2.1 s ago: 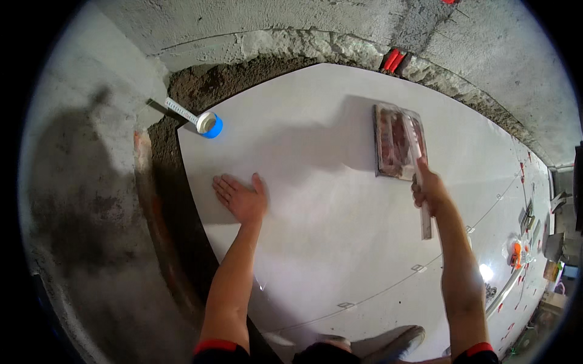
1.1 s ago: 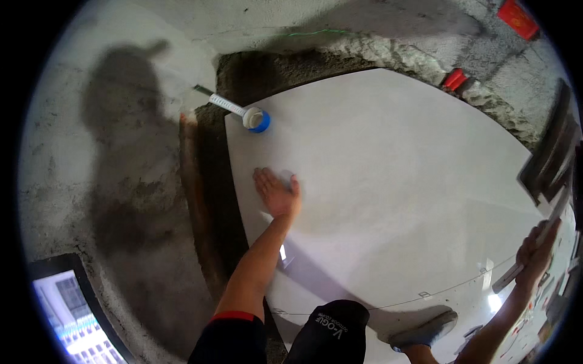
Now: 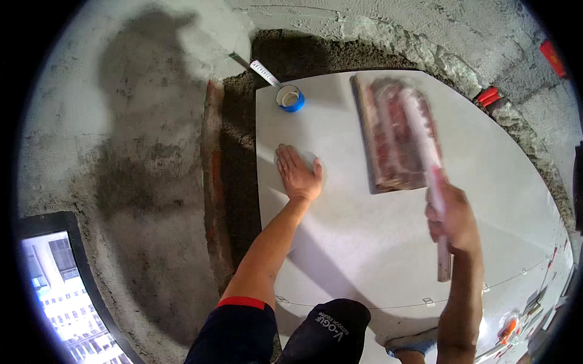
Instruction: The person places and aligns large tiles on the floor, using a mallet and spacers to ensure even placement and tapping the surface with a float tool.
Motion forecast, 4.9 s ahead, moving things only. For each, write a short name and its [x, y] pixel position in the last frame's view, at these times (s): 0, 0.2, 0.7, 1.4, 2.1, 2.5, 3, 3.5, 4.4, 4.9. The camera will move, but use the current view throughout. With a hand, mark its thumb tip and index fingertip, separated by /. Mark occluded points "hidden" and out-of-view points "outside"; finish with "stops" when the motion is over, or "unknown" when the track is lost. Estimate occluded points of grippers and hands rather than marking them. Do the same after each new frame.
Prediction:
red tapping float with white handle: [405, 141] [483, 90] [428, 91] [406, 199] [408, 258] [476, 258] [434, 238] [541, 262] [348, 258] [347, 261]
left hand: [317, 161]/[288, 147] [317, 162]/[288, 148] [312, 161]/[288, 146] [307, 155]/[287, 141] [306, 229]/[285, 211] [320, 257]/[297, 239] [333, 272]/[309, 256] [322, 271]/[296, 255] [270, 284]/[271, 281] [269, 283]/[270, 283]
right hand: [442, 172]/[436, 207] [502, 163]/[476, 186] [472, 137]/[454, 178] [415, 224]/[407, 247] [421, 279]/[411, 293] [487, 298]/[470, 306] [449, 265]/[442, 283] [536, 282]/[529, 277] [362, 274]/[365, 289] [363, 279]/[364, 292]

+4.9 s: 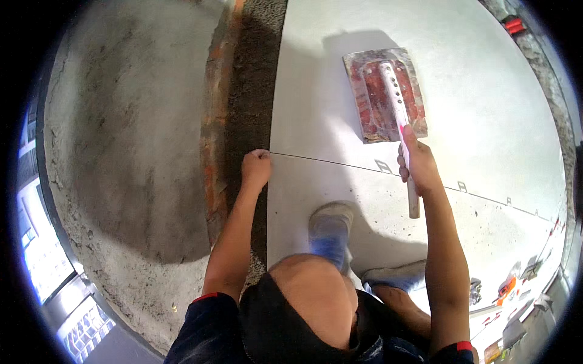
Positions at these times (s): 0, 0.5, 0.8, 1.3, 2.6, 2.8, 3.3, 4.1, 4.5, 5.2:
red tapping float with white handle: [388, 102] [577, 164] [426, 111] [469, 65] [468, 100] hidden [495, 90] [505, 115] [509, 105] [576, 186]
left hand: [269, 152]/[268, 155] [274, 158]/[266, 160] [273, 154]/[265, 158] [276, 157]/[269, 161] [351, 104]/[333, 83] [372, 101]/[353, 69] [372, 100]/[354, 68] [421, 120]/[431, 86] [469, 189]/[475, 139] [456, 186]/[469, 138]

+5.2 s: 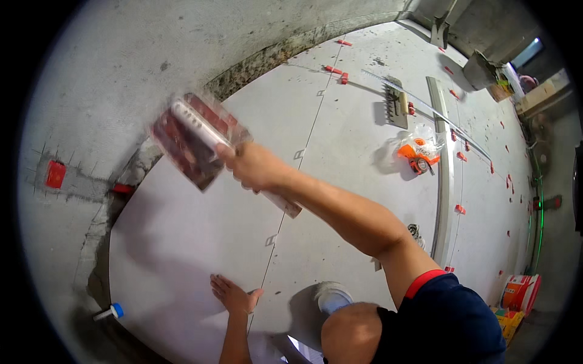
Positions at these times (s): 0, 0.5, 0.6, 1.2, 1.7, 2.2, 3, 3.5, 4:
red tapping float with white handle: [202, 141] [233, 163] [220, 185] [209, 234] [202, 225] stops
left hand: [260, 291]/[218, 277] [259, 293]/[216, 279] [260, 293]/[216, 279] [259, 293]/[218, 275] [259, 295]/[238, 267] [236, 279]/[225, 254] [275, 212]/[258, 186] [300, 202]/[276, 180] [260, 201]/[242, 190]
right hand: [218, 147]/[234, 168] [234, 170]/[244, 189] [222, 193]/[232, 209] [230, 255]/[250, 257] [322, 300]/[330, 307] [376, 329]/[373, 331] [472, 343]/[473, 349] [485, 340]/[482, 339] unknown

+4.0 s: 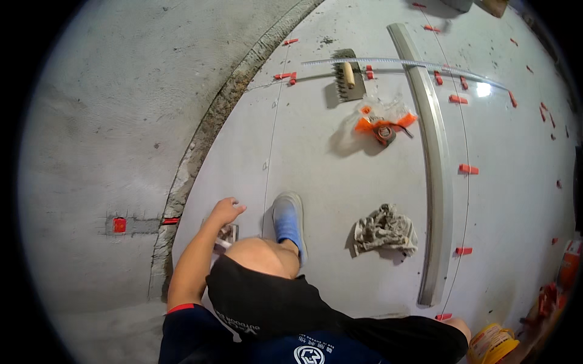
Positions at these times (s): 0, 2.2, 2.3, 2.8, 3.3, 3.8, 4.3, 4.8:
red leveling wedge: hidden [266, 126] [264, 124] [271, 96] [283, 77] [272, 82] stops
left hand: [244, 208]/[234, 202] [259, 132]/[262, 131] [261, 128]/[266, 130] [272, 97]/[276, 103] [268, 91]/[264, 85] [268, 95]/[265, 87] stops

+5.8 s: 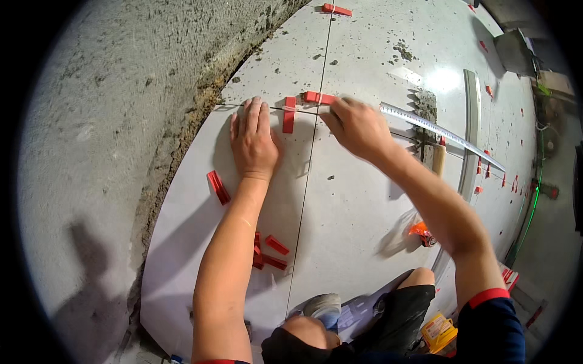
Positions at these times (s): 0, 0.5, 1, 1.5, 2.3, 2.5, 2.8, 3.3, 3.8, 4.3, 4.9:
notched trowel with wooden handle: [428, 135] [428, 135] [421, 141] [451, 219] [507, 200] [498, 174] [469, 93] outside outside outside outside
measuring tape strip: [446, 133] [446, 133] [446, 133] [456, 125] [452, 102] [441, 89] [452, 107] stops
left hand: [266, 126]/[263, 104] [269, 124]/[262, 105] [273, 126]/[263, 106] [278, 127]/[266, 107] [278, 126]/[266, 105] [277, 127]/[266, 105] [277, 132]/[266, 110] [275, 149]/[259, 124] [281, 166]/[261, 142] stops
right hand: [324, 116]/[336, 116] [358, 231]/[367, 210] [433, 140]/[428, 148] [469, 204]/[462, 222] [538, 189]/[526, 205] [527, 161]/[518, 179] [487, 76]/[480, 90] [430, 14]/outside outside outside outside

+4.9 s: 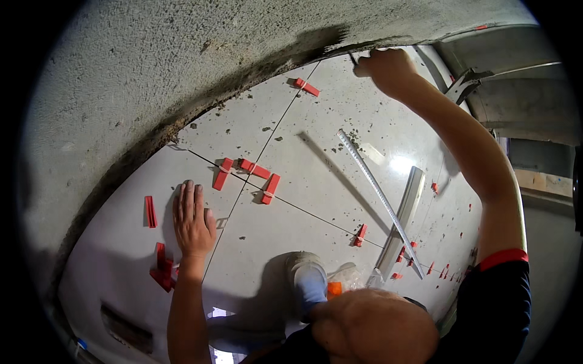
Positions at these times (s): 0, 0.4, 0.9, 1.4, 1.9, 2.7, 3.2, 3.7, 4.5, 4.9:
notched trowel with wooden handle: [364, 53] [392, 121] [384, 136] [385, 128] stops
red leveling wedge: [150, 211] [150, 211] [150, 211] [150, 211] [150, 211] [150, 211] [150, 211] [150, 211] [148, 200] [210, 197]
left hand: [208, 211]/[198, 186] [207, 210]/[199, 187] [209, 210]/[200, 187] [209, 212]/[200, 188] [209, 211]/[200, 187] [209, 213]/[197, 191] [218, 237]/[197, 191] [203, 226]/[176, 201] [154, 203]/[143, 197] [211, 201]/[217, 191]
right hand: [373, 71]/[365, 72] [403, 132]/[404, 136] [363, 106]/[365, 97] [304, 89]/[313, 82] [298, 89]/[308, 83] [274, 219]/[273, 209] [253, 276]/[251, 269] [244, 223]/[240, 212] [255, 202]/[254, 190] [219, 206]/[220, 206]

